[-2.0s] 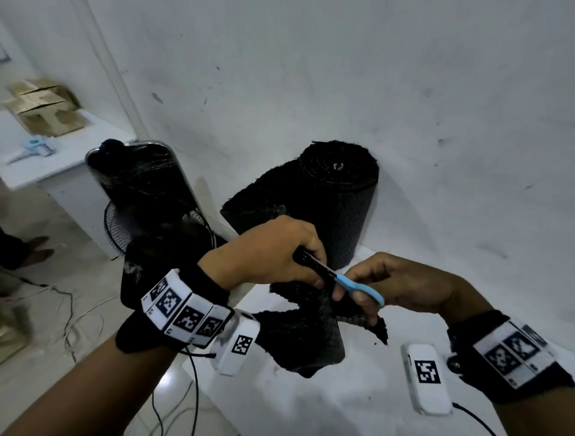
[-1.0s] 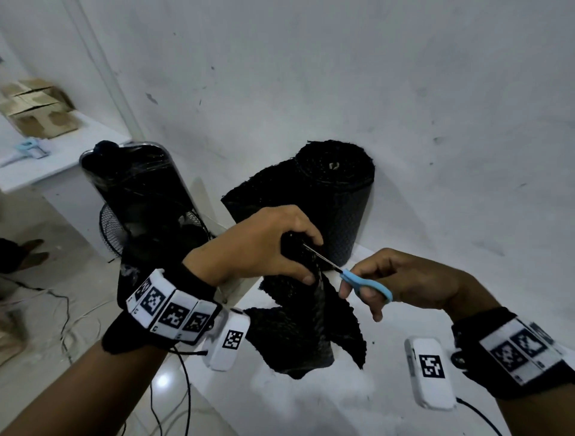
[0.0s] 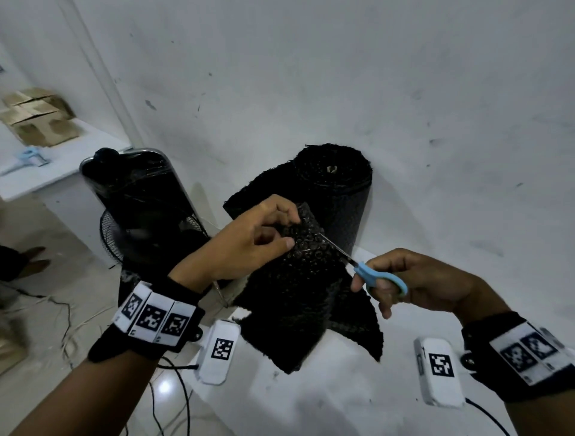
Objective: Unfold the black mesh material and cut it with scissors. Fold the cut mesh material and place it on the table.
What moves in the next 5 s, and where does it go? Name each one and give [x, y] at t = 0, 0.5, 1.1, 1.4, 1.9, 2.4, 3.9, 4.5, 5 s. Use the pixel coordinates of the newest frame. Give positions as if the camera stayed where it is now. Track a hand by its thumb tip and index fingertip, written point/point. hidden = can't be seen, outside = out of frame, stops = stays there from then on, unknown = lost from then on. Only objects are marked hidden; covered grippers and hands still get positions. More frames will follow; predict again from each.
blue-handled scissors: [363, 269] [348, 267] [342, 267] [340, 268] [335, 267] [337, 272] [347, 364] hidden hidden
cut piece of black mesh: [289, 301] [286, 287] [287, 296] [283, 296] [282, 307] [275, 322] [278, 419] [368, 402] [482, 408]
left hand: [293, 241]/[300, 223] [303, 264]/[314, 216] [299, 272]/[310, 209] [296, 274]/[308, 207] [299, 292]/[316, 219] [302, 304]/[320, 228] [312, 400]/[322, 344] [325, 364]/[323, 315] [431, 342]/[431, 344]
right hand: [373, 282]/[351, 287] [354, 278]/[331, 283] [349, 277]/[325, 284] [344, 282]/[326, 284] [339, 282]/[321, 283] [341, 286]/[323, 291] [355, 385]/[352, 372] [420, 355]/[412, 345] outside/[559, 405]

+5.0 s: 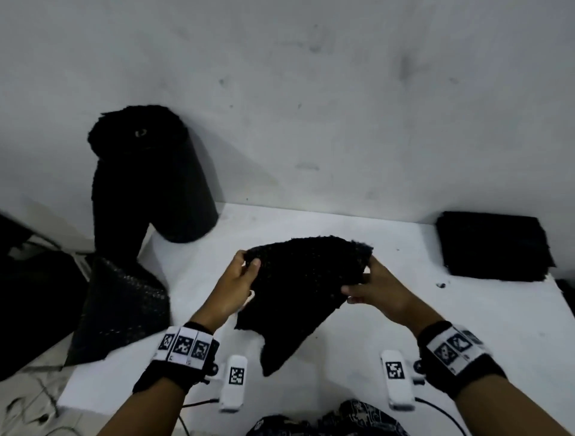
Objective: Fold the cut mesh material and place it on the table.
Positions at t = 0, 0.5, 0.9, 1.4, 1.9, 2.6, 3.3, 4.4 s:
cut piece of black mesh: [301, 288] [319, 299] [321, 330] [335, 340] [339, 317] [351, 314] [482, 276] [464, 258]
left hand: [257, 258]/[260, 259] [285, 285]/[259, 256] [280, 316]/[261, 293] [291, 321]/[285, 301] [304, 292]/[303, 289] [312, 272]/[311, 265] [466, 249]/[464, 216] [501, 251]/[484, 234]
right hand: [343, 293]/[347, 261] [371, 275]/[372, 263] [365, 340]/[368, 308] [385, 327]/[385, 301] [396, 294]/[396, 299] [422, 283]/[424, 280] [548, 256]/[550, 233] [500, 229]/[498, 222]

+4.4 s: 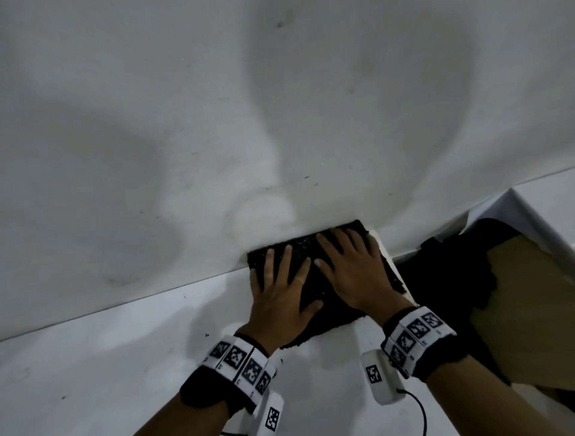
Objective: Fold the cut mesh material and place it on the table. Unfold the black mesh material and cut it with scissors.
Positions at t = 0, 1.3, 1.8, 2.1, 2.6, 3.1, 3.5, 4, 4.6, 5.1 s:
cut piece of black mesh: [314, 283] [313, 282] [339, 257] [339, 257] hidden hidden hidden hidden hidden hidden
left hand: [323, 301]/[308, 267] [299, 292]/[276, 254] [101, 379]/[114, 306] outside outside outside outside outside unknown
right hand: [320, 260]/[323, 241] [331, 261]/[346, 231] [239, 326]/[260, 272] outside/[36, 405] outside outside outside outside unknown

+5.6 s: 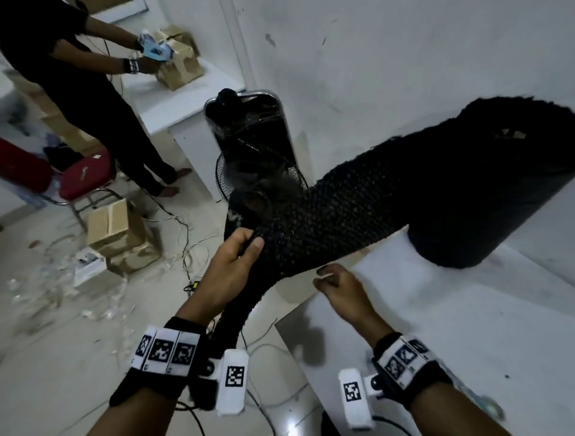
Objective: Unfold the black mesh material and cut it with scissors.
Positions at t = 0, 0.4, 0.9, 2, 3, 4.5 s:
roll of black mesh: [485, 180] [443, 185] [445, 186] [505, 201] outside outside
left hand: [261, 238]/[259, 251] [237, 227]/[243, 233] [226, 231]/[230, 238] [320, 327]/[335, 311] [307, 328]/[301, 337] [379, 325]/[389, 308]
right hand: [310, 283]/[316, 272] [270, 277]/[267, 263] [249, 282]/[248, 270] [385, 335]/[380, 313] [528, 391]/[529, 378] [542, 377]/[533, 366]

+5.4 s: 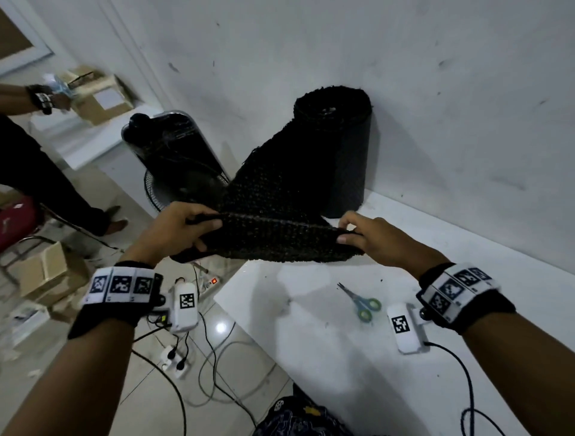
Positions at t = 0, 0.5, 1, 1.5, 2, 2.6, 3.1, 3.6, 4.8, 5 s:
blue-handled scissors: [360, 302] [360, 302] [360, 302] [362, 301] [370, 286] [346, 289] [339, 277] [330, 259] [317, 244] [317, 242]
left hand: [218, 222]/[224, 220] [291, 239]/[292, 218] [281, 268]/[286, 255] [287, 274]/[290, 261] [291, 268]/[293, 252] [275, 256]/[276, 242] [269, 254]/[272, 235] [266, 251]/[269, 235] [266, 239]/[269, 226] [267, 238]/[270, 225]
right hand: [338, 238]/[342, 237] [329, 232]/[328, 236] [368, 304]/[369, 300] [362, 309]/[369, 305] [369, 309]/[364, 291] [353, 302]/[336, 292] [349, 293]/[335, 288] [343, 277]/[329, 276] [331, 267]/[320, 268] [331, 265]/[320, 266]

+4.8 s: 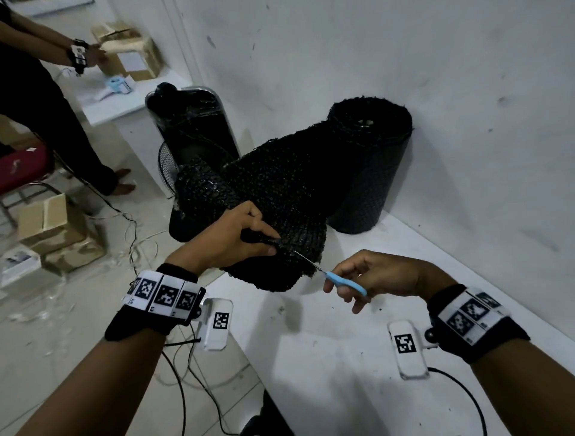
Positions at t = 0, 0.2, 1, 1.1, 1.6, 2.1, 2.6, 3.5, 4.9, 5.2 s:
blue-handled scissors: [332, 276] [333, 274] [330, 266] [329, 263] [332, 266] [326, 259] [328, 254] [328, 250] [323, 249] [320, 248]
left hand: [275, 251]/[280, 237] [277, 251]/[281, 236] [279, 250]/[283, 235] [279, 250]/[283, 235] [277, 246]/[281, 231] [283, 245]/[287, 229] [291, 245]/[295, 228] [287, 240]/[293, 226] [293, 244]/[298, 225] [300, 247]/[302, 227]
right hand: [338, 296]/[325, 293] [339, 294]/[326, 292] [334, 282]/[321, 282] [333, 282]/[321, 280] [337, 286]/[324, 282] [332, 278]/[319, 276] [333, 272]/[320, 271] [334, 265]/[322, 266] [331, 267]/[317, 266] [325, 267]/[316, 266]

